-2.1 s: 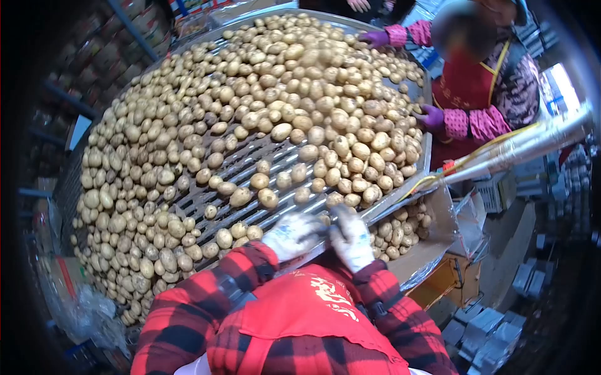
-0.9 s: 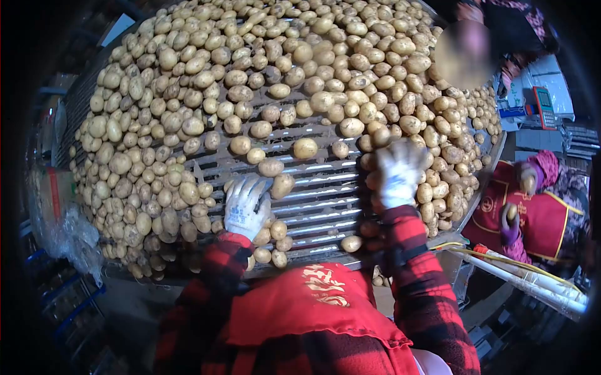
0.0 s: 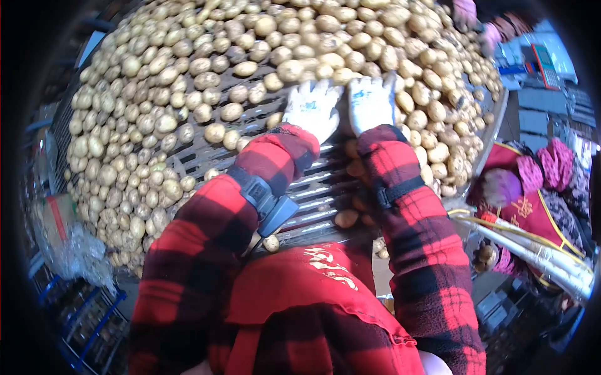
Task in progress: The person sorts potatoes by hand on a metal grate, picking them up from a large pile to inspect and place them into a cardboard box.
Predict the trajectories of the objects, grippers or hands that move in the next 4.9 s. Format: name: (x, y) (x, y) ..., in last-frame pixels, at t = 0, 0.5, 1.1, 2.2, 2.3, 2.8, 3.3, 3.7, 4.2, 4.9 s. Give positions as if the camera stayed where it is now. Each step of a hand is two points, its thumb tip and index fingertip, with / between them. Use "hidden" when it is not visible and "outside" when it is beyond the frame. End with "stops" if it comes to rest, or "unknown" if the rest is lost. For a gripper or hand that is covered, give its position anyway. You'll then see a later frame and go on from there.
yellow potato: hidden (376, 123) (399, 215) hidden hidden hidden hidden hidden hidden hidden
left hand: (331, 111)/(335, 88) (310, 148)/(324, 120) (283, 185)/(288, 164) (119, 282)/(112, 284) (116, 273)/(108, 274) (115, 256)/(112, 259) (132, 260)/(127, 260) (145, 208)/(127, 203) (219, 161)/(213, 139) (212, 168)/(199, 146)
right hand: (358, 93)/(358, 87) (373, 135)/(381, 110) (389, 229)/(403, 209) (186, 203)/(161, 195) (132, 248)/(113, 248) (112, 251)/(108, 252) (135, 248)/(138, 247) (151, 200)/(143, 188) (321, 246)/(336, 232) (360, 77)/(370, 50)

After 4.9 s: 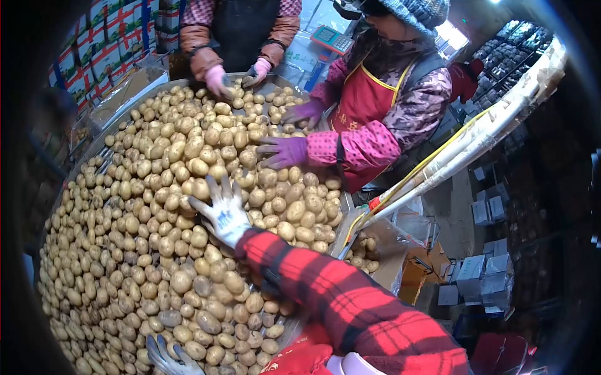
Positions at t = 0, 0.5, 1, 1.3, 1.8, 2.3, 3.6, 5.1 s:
left hand: (175, 343)/(157, 335) (172, 343)/(153, 335) (231, 321)/(213, 306) (236, 325)/(217, 308) (200, 335)/(171, 321) (165, 239)/(152, 217) (216, 336)/(203, 326) (252, 310)/(241, 291)
right hand: (204, 219)/(195, 197) (208, 223)/(201, 199) (337, 321)/(338, 312) (318, 319)/(316, 308) (285, 300)/(279, 285) (286, 304)/(276, 285) (291, 302)/(281, 289) (293, 257)/(279, 263)

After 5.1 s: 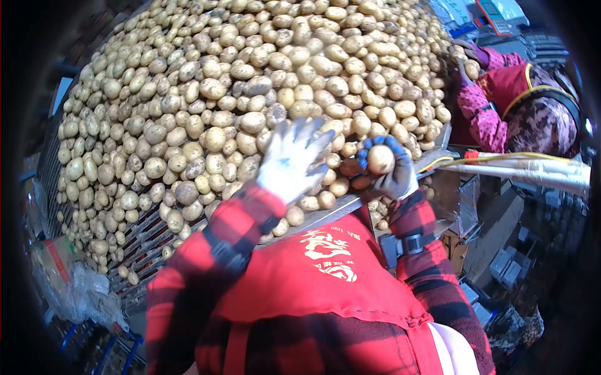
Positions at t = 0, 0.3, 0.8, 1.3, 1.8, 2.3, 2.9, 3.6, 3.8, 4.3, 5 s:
round yellow potato: (380, 159) (359, 210) (428, 277) hidden hidden hidden hidden hidden hidden hidden hidden
blemished yellow potato: hidden (326, 155) (434, 260) hidden hidden hidden hidden hidden hidden hidden hidden
left hand: (314, 164)/(321, 136) (340, 169)/(340, 136) (329, 199)/(343, 187) (279, 196)/(280, 171) (284, 196)/(281, 170) (335, 89)/(358, 73) (373, 103)/(390, 92) (264, 87)/(264, 66) (263, 84)/(267, 63) (262, 84)/(265, 65) (261, 86)/(263, 68)
right hand: (392, 138)/(374, 135) (370, 186)/(344, 163) (447, 264)/(440, 248) (418, 195)/(429, 183) (335, 116)/(335, 94) (319, 91)/(319, 73) (315, 86)/(315, 72) outside (295, 2)/outside (334, 72)/(337, 59) (428, 137)/(415, 130)

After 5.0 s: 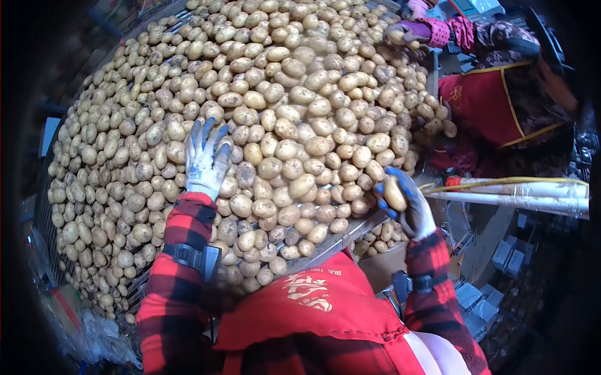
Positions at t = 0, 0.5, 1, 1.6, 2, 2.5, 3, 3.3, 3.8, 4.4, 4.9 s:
left hand: (225, 146)/(224, 126) (239, 184)/(239, 168) (236, 189)/(237, 171) (241, 179)/(235, 149) (226, 140)/(203, 107) (181, 173)/(168, 142) (184, 208)/(173, 186) (198, 251)/(181, 231) (204, 258)/(189, 237) (197, 284)/(179, 268) (206, 278)/(195, 261)
right hand: (401, 181)/(387, 171) (306, 226)/(301, 205) (299, 104)/(283, 81) (308, 45)/(311, 20) (228, 103)/(238, 75) (206, 205)/(192, 184) (298, 236)/(282, 218) (300, 212)/(283, 197) (229, 218)/(218, 198) (281, 219)/(268, 202) (330, 243)/(323, 230)

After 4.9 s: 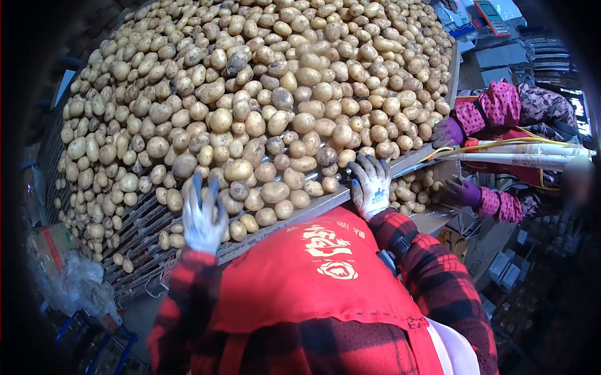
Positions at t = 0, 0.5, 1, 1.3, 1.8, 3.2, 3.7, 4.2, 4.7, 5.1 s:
round yellow potato: hidden hidden hidden (261, 175) (200, 200) hidden hidden hidden hidden hidden
dark-spotted round potato: hidden hidden hidden hidden hidden hidden (330, 152) (383, 207) (387, 218) (423, 248)
oval yellow potato: hidden hidden hidden hidden hidden hidden hidden hidden (376, 194) (424, 222)
left hand: (218, 199)/(212, 174) (223, 79)/(222, 56) (273, 175)/(283, 163) (239, 161)/(267, 154) (175, 192)/(188, 177) (202, 178)/(190, 151) (200, 202)/(191, 184) (268, 205)/(279, 182) (347, 208)/(365, 177) (351, 203)/(370, 189)
right hand: (355, 183)/(351, 164) (337, 158)/(334, 133) (301, 127)/(307, 111) (274, 155)/(273, 132) (203, 117)/(199, 113) (268, 163)/(254, 149) (337, 148)/(314, 136) (395, 179)/(369, 184) (399, 194)/(372, 180) (439, 233)/(431, 201)

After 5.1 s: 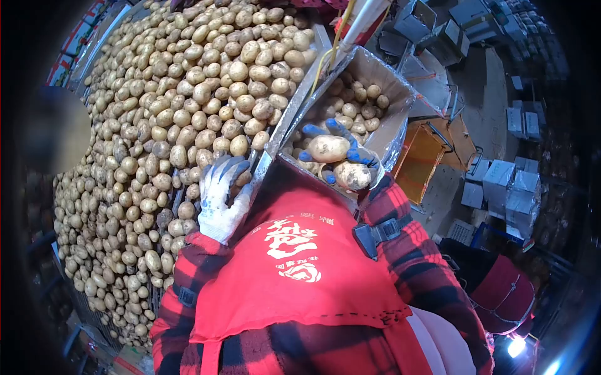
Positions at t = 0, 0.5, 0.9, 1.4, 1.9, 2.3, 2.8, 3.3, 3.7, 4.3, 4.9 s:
dark-spotted round potato: (352, 175) (372, 189) (421, 164) hidden hidden hidden hidden hidden hidden hidden hidden
left hand: (244, 189)/(244, 165) (255, 204)/(247, 172) (257, 204)/(245, 173) (190, 198)/(172, 180) (171, 154)/(153, 126) (142, 206)/(131, 188) (130, 151)/(114, 131) (107, 136)/(101, 129) (106, 137)/(102, 132) (107, 153)/(100, 149) (179, 179)/(173, 162)
right hand: (354, 146)/(325, 119) (378, 159)/(358, 161) (429, 160)/(426, 160) (226, 183)/(197, 167) (176, 131)/(154, 124) (167, 61)/(155, 59) (170, 177)/(152, 169) (137, 124)/(122, 129) (140, 54)/(133, 42) (187, 163)/(174, 148) (187, 105)/(187, 102)

